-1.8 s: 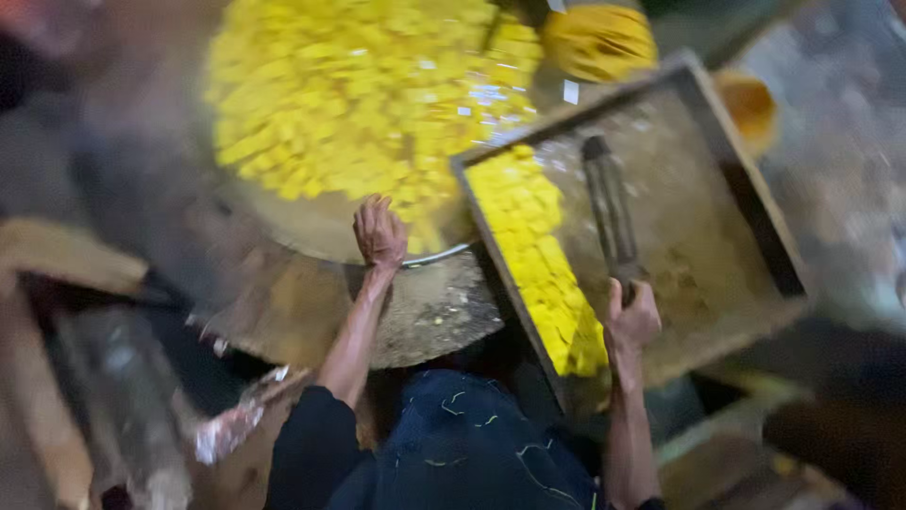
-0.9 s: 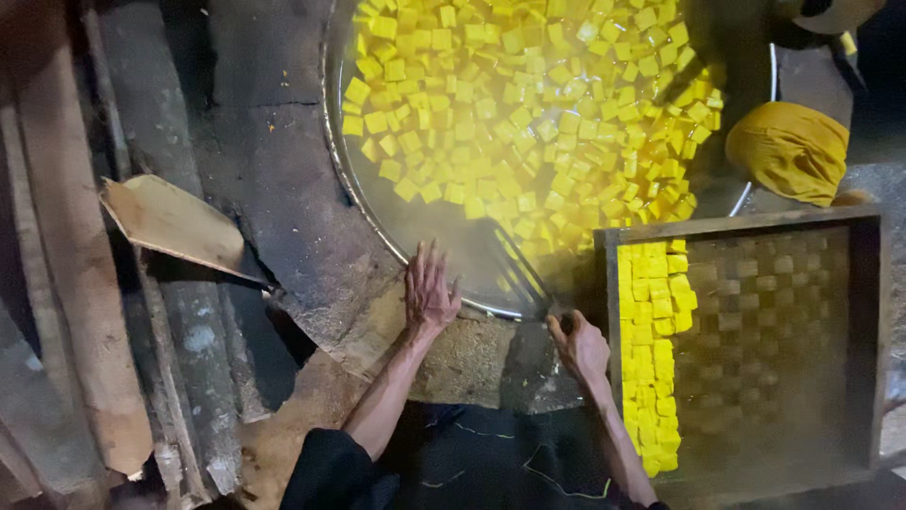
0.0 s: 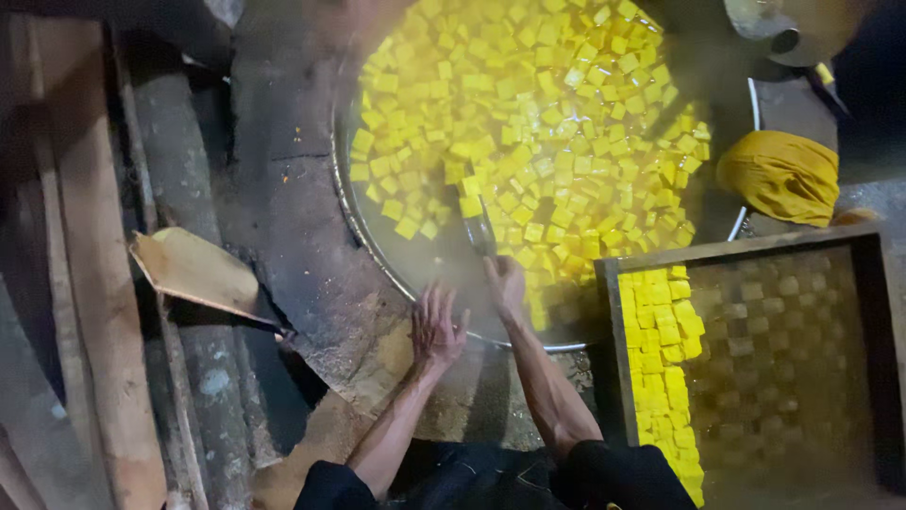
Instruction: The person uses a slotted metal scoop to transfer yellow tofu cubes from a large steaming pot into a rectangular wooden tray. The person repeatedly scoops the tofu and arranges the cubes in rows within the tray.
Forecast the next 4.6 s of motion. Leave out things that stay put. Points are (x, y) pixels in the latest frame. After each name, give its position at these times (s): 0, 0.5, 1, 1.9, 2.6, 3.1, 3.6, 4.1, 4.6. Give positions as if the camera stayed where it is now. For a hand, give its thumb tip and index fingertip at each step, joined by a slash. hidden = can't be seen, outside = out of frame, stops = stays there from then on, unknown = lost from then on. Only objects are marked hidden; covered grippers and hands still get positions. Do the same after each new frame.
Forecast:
slotted metal scoop: (480, 229) (617, 251) (732, 438) (769, 489) (741, 461) (509, 283) (462, 248) (446, 170) (517, 221)
scoopful of yellow tofu cubes: (470, 195) (625, 226) (734, 399) (691, 405) (701, 401) hidden hidden hidden hidden
scoopful of yellow tofu cubes: hidden hidden hidden hidden hidden hidden hidden (432, 144) (512, 200)
left hand: (467, 313)/(450, 287) (480, 316)/(475, 305) (576, 367)/(577, 352) (684, 374)/(702, 369) (547, 313)/(539, 301) (456, 311)/(443, 290) (443, 305)/(435, 284) stops
right hand: (485, 259)/(494, 258) (621, 323)/(622, 325) (738, 502)/(744, 502) outside (742, 495)/(759, 500) (540, 331)/(552, 332) (473, 279)/(481, 280) (472, 236)/(481, 239) (526, 255)/(541, 262)

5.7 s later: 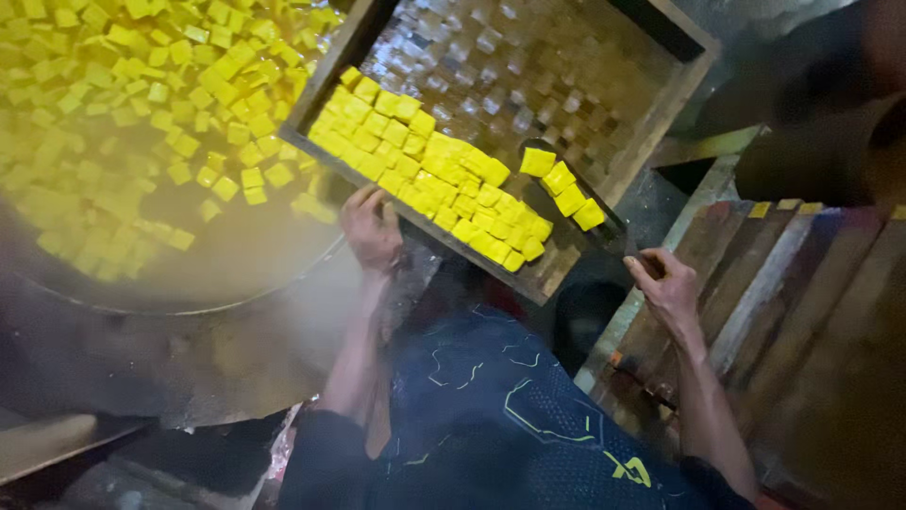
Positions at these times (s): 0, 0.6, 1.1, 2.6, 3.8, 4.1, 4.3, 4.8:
slotted metal scoop: (585, 208) (629, 176) (664, 196) (211, 162) (445, 70) (445, 72) (432, 79) (452, 75)
scoopful of yellow tofu cubes: (563, 188) (566, 201) (552, 203) (419, 208) hidden hidden hidden hidden
scoopful of yellow tofu cubes: hidden hidden hidden (158, 135) (362, 34) (374, 59) (378, 64) (385, 62)
left hand: (390, 206)/(381, 194) (523, 206)/(528, 180) (588, 167)/(590, 161) (237, 275)/(208, 270) (348, 79)/(340, 54) (372, 27)/(381, 8) (384, 22)/(395, 9) (380, 42)/(384, 36)
right hand: (628, 260)/(640, 253) (663, 241)/(682, 235) (679, 265)/(682, 270) (247, 191)/(265, 195) (478, 127)/(499, 126) (478, 128)/(497, 124) (469, 131)/(485, 125) (488, 136)/(505, 130)

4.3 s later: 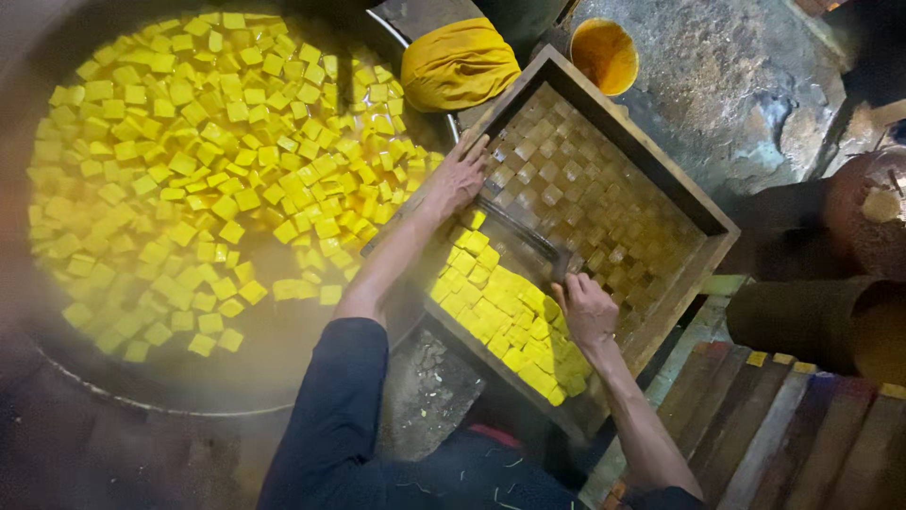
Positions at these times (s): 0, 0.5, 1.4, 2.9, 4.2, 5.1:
slotted metal scoop: (524, 235) (540, 231) (332, 310) (303, 247) (183, 281) (281, 261)
scoopful of yellow tofu cubes: (470, 213) (473, 208) (450, 219) hidden hidden hidden
scoopful of yellow tofu cubes: hidden hidden hidden (268, 226) (137, 262) (252, 247)
left hand: (475, 173)/(486, 164) (464, 186)/(469, 180) (287, 395)/(256, 384) (270, 393)/(239, 386) (256, 402)/(225, 390) (269, 389)/(247, 383)
right hand: (557, 286)/(572, 283) (572, 290)/(586, 285) (389, 333)/(406, 325) (335, 287)/(360, 273) (200, 299)/(222, 288) (306, 288)/(324, 282)

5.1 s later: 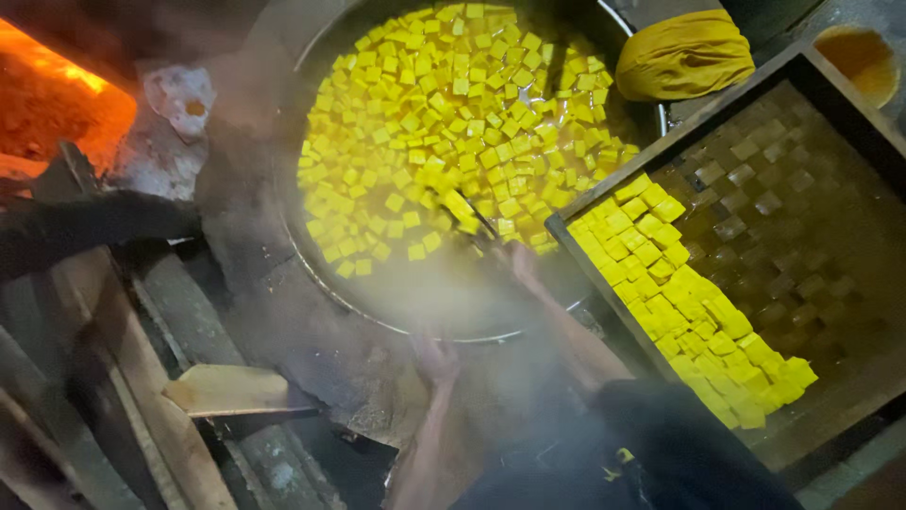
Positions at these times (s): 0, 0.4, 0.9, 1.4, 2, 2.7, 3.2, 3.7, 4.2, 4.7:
slotted metal scoop: (471, 220) (486, 169) (733, 276) (764, 270) (818, 358) (835, 281) (469, 280) (455, 282) (406, 237) (371, 248)
scoopful of yellow tofu cubes: (452, 201) (472, 148) (706, 245) (681, 258) (679, 264) hidden hidden hidden hidden hidden
left hand: (447, 328)/(427, 317) (453, 325)/(434, 316) (581, 294)/(569, 273) (645, 276)/(640, 257) (675, 249)/(668, 230) (540, 326)/(526, 309) (443, 318)/(421, 303) (434, 330)/(413, 314) (428, 331)/(407, 313) (427, 330)/(408, 316)
right hand: (489, 248)/(502, 248) (535, 238)/(534, 237) (766, 332)/(777, 328) (785, 337)/(799, 337) (842, 425)/(863, 429) (826, 361)/(832, 365) (524, 319)/(534, 318) (496, 308)/(516, 303) (440, 260)/(447, 253) (426, 276)/(436, 266)

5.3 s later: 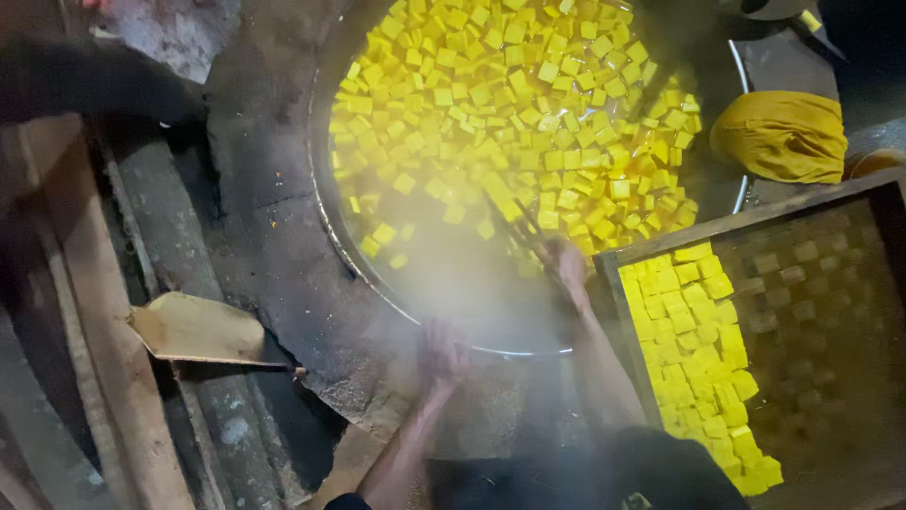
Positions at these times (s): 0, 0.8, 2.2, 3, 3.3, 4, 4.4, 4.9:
slotted metal scoop: (517, 220) (767, 396) outside (835, 390) (821, 341) (500, 261) (473, 186) (474, 266)
scoopful of yellow tofu cubes: (498, 194) (765, 372) (786, 430) (765, 391) hidden hidden hidden hidden
scoopful of yellow tofu cubes: hidden hidden hidden hidden hidden hidden (465, 160) (469, 264)
left hand: (464, 339)/(449, 313) (550, 369)/(543, 339) (765, 412)/(783, 402) (755, 363)/(763, 344) (615, 349)/(613, 333) (479, 336)/(454, 311) stops
right hand: (534, 248)/(548, 246) (796, 485)/(799, 478) outside (850, 460)/(871, 462) (820, 410)/(832, 414) (503, 279)/(515, 279) (494, 253)/(498, 258) (508, 290)/(524, 293)

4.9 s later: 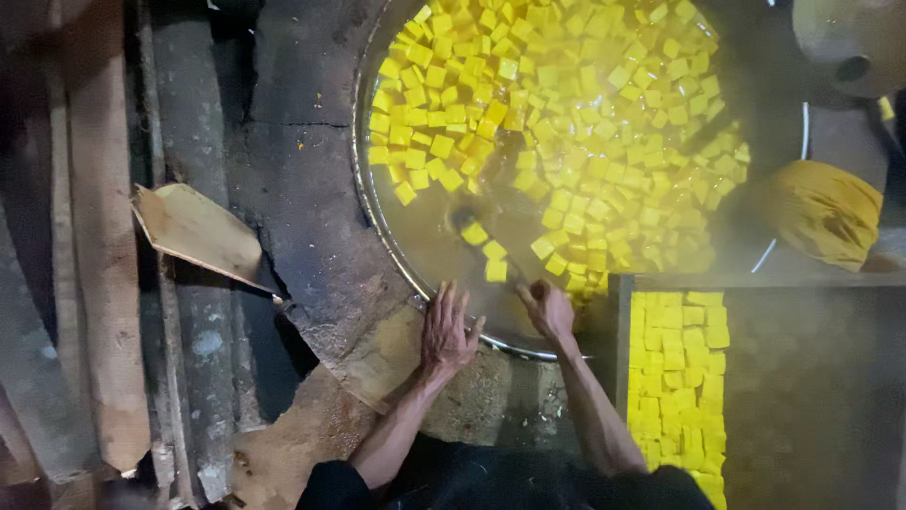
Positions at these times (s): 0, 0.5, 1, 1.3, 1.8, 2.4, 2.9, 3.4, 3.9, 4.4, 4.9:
slotted metal scoop: (491, 254) (464, 197) (752, 373) (787, 401) (776, 387) (791, 404) (797, 418) (785, 439) (765, 354) (522, 269) (516, 227)
scoopful of yellow tofu cubes: (488, 251) (457, 178) (767, 353) (797, 382) (768, 368) (750, 365) (760, 370) (758, 373) hidden hidden hidden
left hand: (482, 320)/(464, 290) (478, 323)/(464, 301) (605, 359)/(602, 337) (701, 388)/(712, 369) (710, 351)/(721, 334) (742, 319)/(777, 314) (741, 317)/(768, 311) (742, 357)/(764, 348) (516, 315)/(510, 306) (501, 332)/(484, 301) (502, 338)/(486, 308)
right hand: (520, 288)/(532, 295) (503, 250)/(503, 249) (762, 445)/(759, 441) (789, 458)/(793, 459) (754, 444)/(774, 450) (771, 467)/(785, 473) (773, 481)/(787, 490) (781, 506)/outside (735, 450)/(746, 443) (547, 322)/(555, 323) (530, 279)/(542, 282)

